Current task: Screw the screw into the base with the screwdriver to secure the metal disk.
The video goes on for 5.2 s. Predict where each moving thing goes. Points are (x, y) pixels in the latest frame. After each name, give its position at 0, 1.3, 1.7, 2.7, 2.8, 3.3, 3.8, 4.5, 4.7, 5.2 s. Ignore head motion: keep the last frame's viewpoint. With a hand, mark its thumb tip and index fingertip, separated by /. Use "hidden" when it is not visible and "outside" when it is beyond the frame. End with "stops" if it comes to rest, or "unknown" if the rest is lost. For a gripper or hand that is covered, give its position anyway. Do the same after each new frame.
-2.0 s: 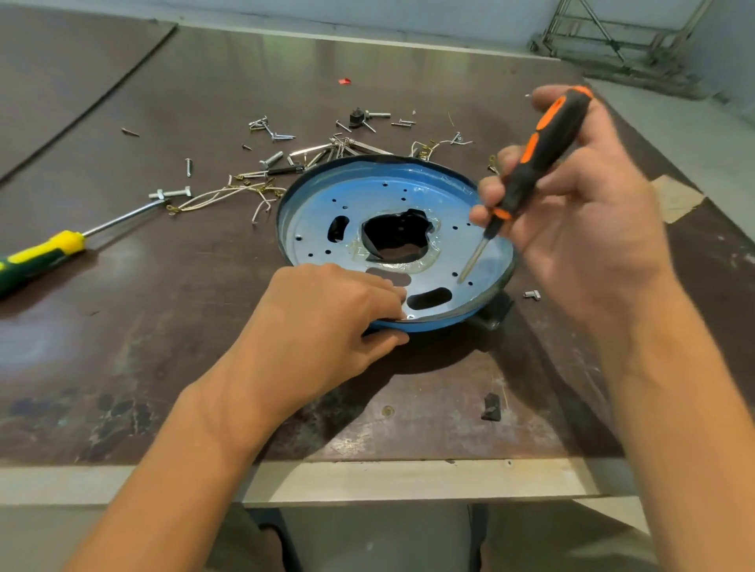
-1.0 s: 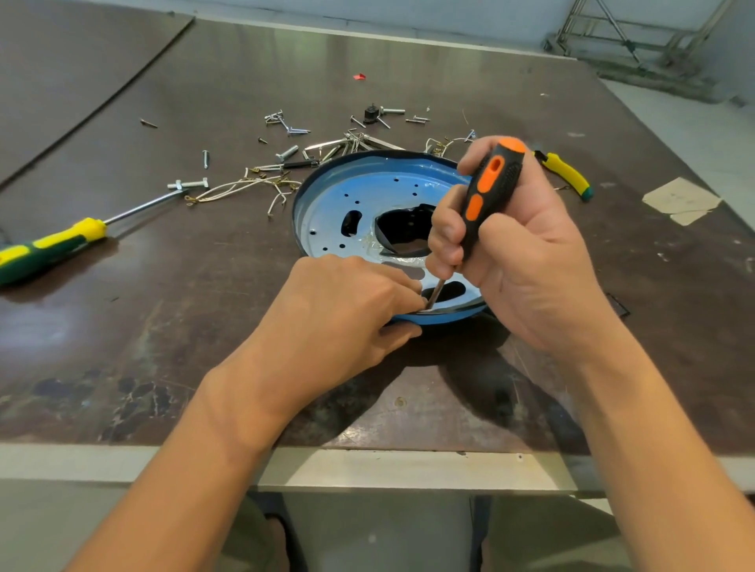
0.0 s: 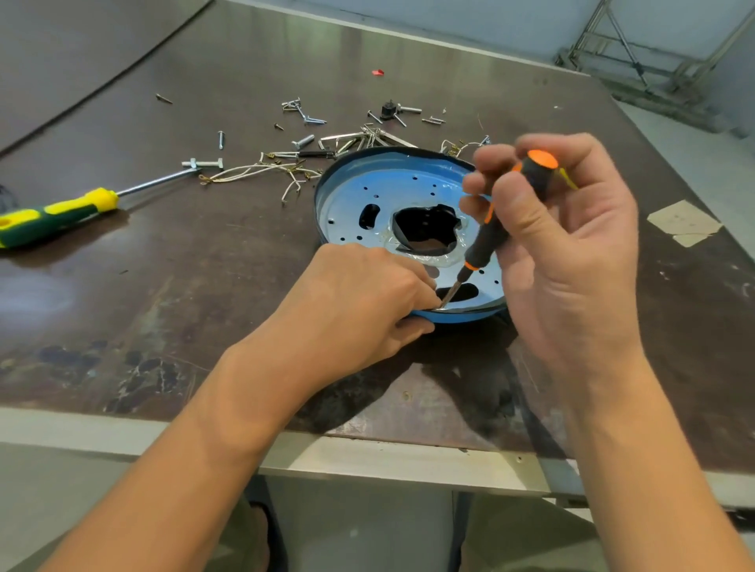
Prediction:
left hand: (430, 328)/(434, 315) (429, 322)/(436, 305) (430, 330)/(428, 316) (434, 322)/(436, 306) (434, 320)/(434, 307) (433, 322)/(436, 310) (432, 322)/(435, 310) (429, 323)/(419, 312) stops
right hand: (497, 179)/(511, 153) (531, 148)/(498, 157) (542, 149)/(497, 143) (474, 167)/(507, 159) (530, 134)/(499, 149) (534, 145)/(487, 140) (499, 162)/(516, 163) (526, 154)/(480, 148) (504, 159)/(523, 159) (492, 154)/(489, 160)

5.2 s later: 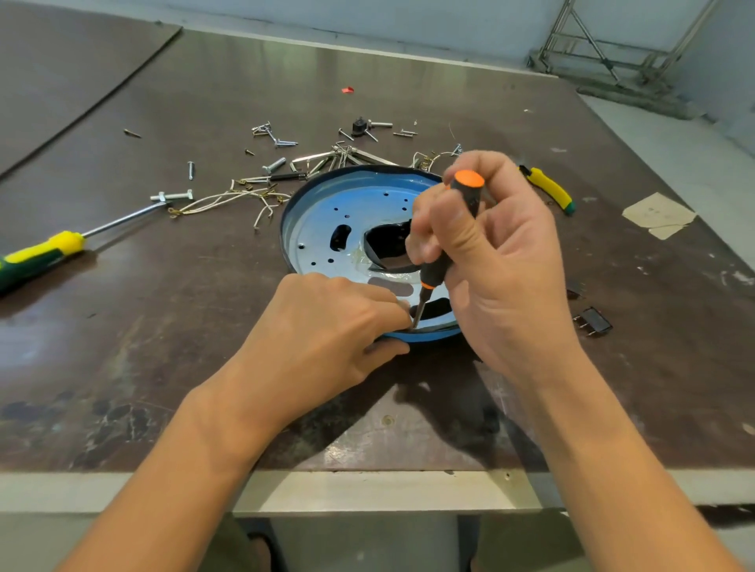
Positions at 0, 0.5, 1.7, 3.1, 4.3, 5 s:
black and orange screwdriver: (441, 254) (448, 243) (428, 255) (455, 255) (436, 251) (601, 223)
round black base with blue metal disk: (396, 252) (397, 251) (397, 251) (397, 253) (395, 252) (369, 266)
left hand: (405, 345)/(400, 332) (408, 340)/(400, 328) (411, 341)/(412, 328) (408, 342)/(402, 329) (412, 351)/(406, 323) (425, 373)/(441, 303)
right hand: (439, 179)/(441, 182) (476, 170)/(447, 167) (429, 181)/(427, 174) (446, 193)/(458, 186) (431, 203)/(423, 190) (615, 159)/(634, 153)

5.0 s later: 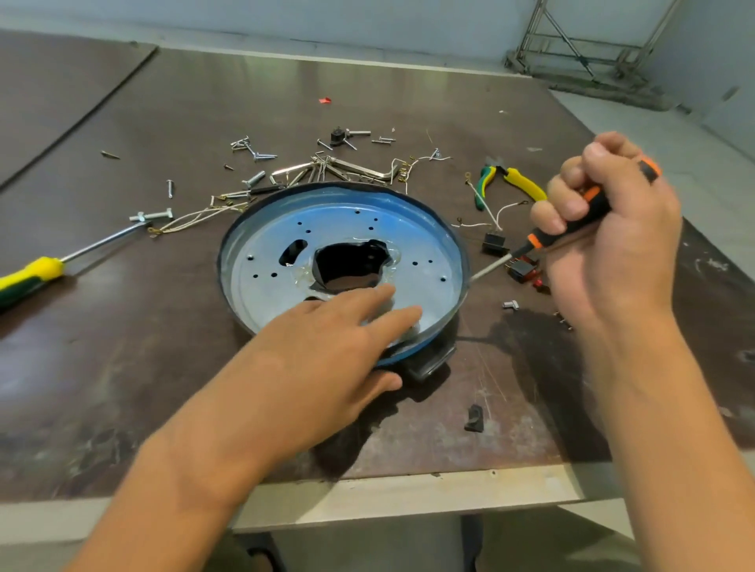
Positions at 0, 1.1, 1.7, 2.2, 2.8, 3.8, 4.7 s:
black and orange screwdriver: (566, 222) (464, 334) (482, 298) (469, 285) (444, 273) (444, 280) (473, 266)
round black base with blue metal disk: (344, 276) (295, 303) (323, 237) (257, 199) (265, 197) (305, 168) (312, 293)
small silver screw: (511, 305) hidden hidden hidden hidden hidden (457, 261)
left hand: (405, 378)/(419, 308) (436, 376)/(410, 269) (395, 279)/(424, 185) (222, 149)/(261, 129) (198, 169)/(240, 146) (315, 183)/(324, 98) (396, 377)/(430, 322)
right hand: (574, 160)/(591, 154) (405, 281)/(393, 279) (443, 209)/(427, 184) (417, 207)/(408, 102) (361, 238)/(353, 131) (377, 206)/(391, 144) (448, 268)/(456, 250)

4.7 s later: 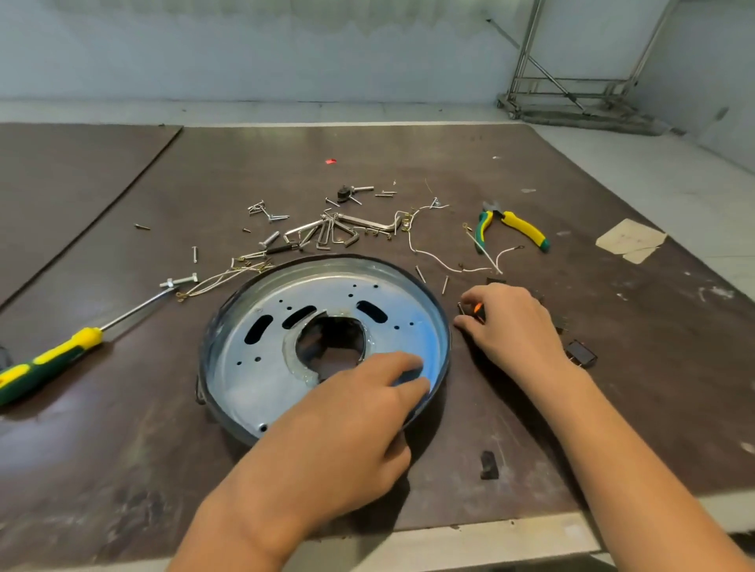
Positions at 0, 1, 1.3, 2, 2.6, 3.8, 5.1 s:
black and orange screwdriver: (477, 310) (464, 338) (458, 348) (529, 364) (496, 332) (457, 318) (442, 316)
small silver screw: (460, 308) (414, 367) (417, 370) hidden hidden (412, 388) (414, 393)
left hand: (408, 428)/(437, 372) (409, 424)/(426, 402) (407, 423)/(418, 411) (411, 422)/(432, 365) (405, 436)/(427, 383) (409, 425)/(424, 369) (405, 428)/(419, 381)
right hand: (453, 314)/(460, 296) (415, 355)/(407, 346) (417, 359)/(404, 358) (516, 281)/(509, 327) (517, 288)/(511, 273) (469, 273)/(451, 265) (447, 272)/(426, 256)

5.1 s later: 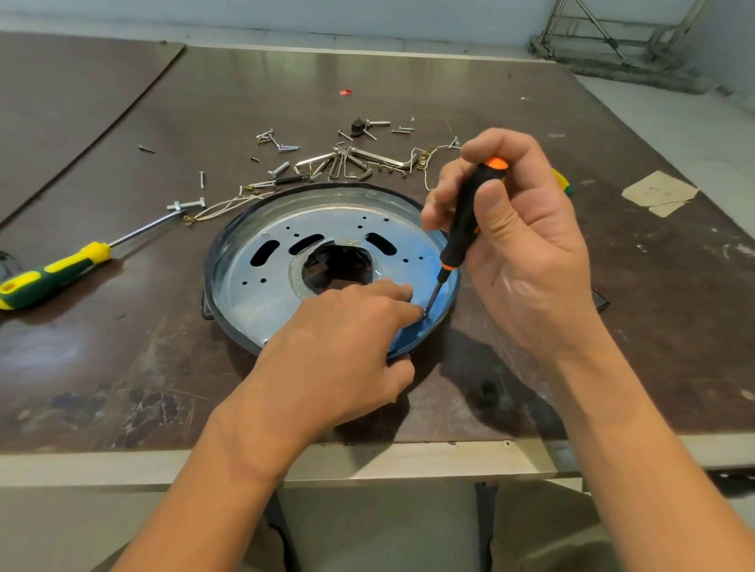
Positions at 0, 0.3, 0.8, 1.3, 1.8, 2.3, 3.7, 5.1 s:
black and orange screwdriver: (461, 233) (461, 238) (456, 237) (463, 240) (447, 236) (455, 235) (451, 238) (443, 240)
left hand: (412, 350)/(429, 310) (415, 350)/(432, 306) (414, 351)/(431, 307) (413, 348)/(428, 309) (419, 346)/(437, 298) (420, 343)/(441, 296) (415, 346)/(438, 297) (412, 348)/(423, 286)
right hand: (472, 186)/(451, 165) (450, 190)/(459, 163) (441, 190)/(464, 171) (470, 171)/(473, 165) (487, 169)/(439, 160) (500, 175)/(450, 163) (464, 185)/(455, 168) (418, 192)/(442, 172)

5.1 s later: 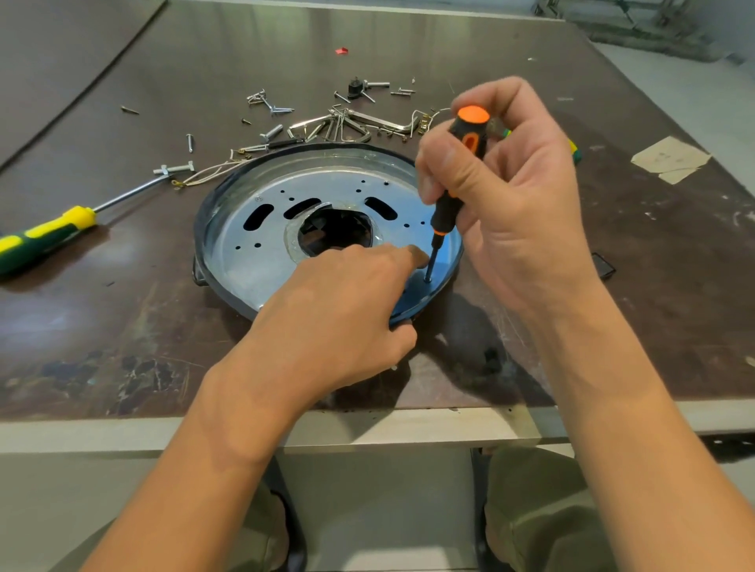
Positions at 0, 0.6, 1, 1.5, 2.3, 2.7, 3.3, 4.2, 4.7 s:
black and orange screwdriver: (451, 195) (454, 191) (444, 191) (455, 201) (451, 195) (450, 195) (459, 190) (468, 199) (440, 208)
left hand: (415, 313)/(426, 250) (410, 316)/(427, 277) (410, 314)/(426, 277) (411, 314)/(427, 272) (412, 311)/(427, 272) (411, 312)/(428, 271) (410, 313)/(427, 275) (410, 312)/(425, 275) (405, 316)/(423, 271)
right hand: (426, 140)/(452, 118) (471, 115)/(440, 112) (459, 127)/(430, 115) (433, 148)/(459, 122) (453, 129)/(432, 122) (484, 120)/(429, 116) (496, 111)/(453, 115) (458, 134)/(475, 127) (430, 155)/(421, 130)

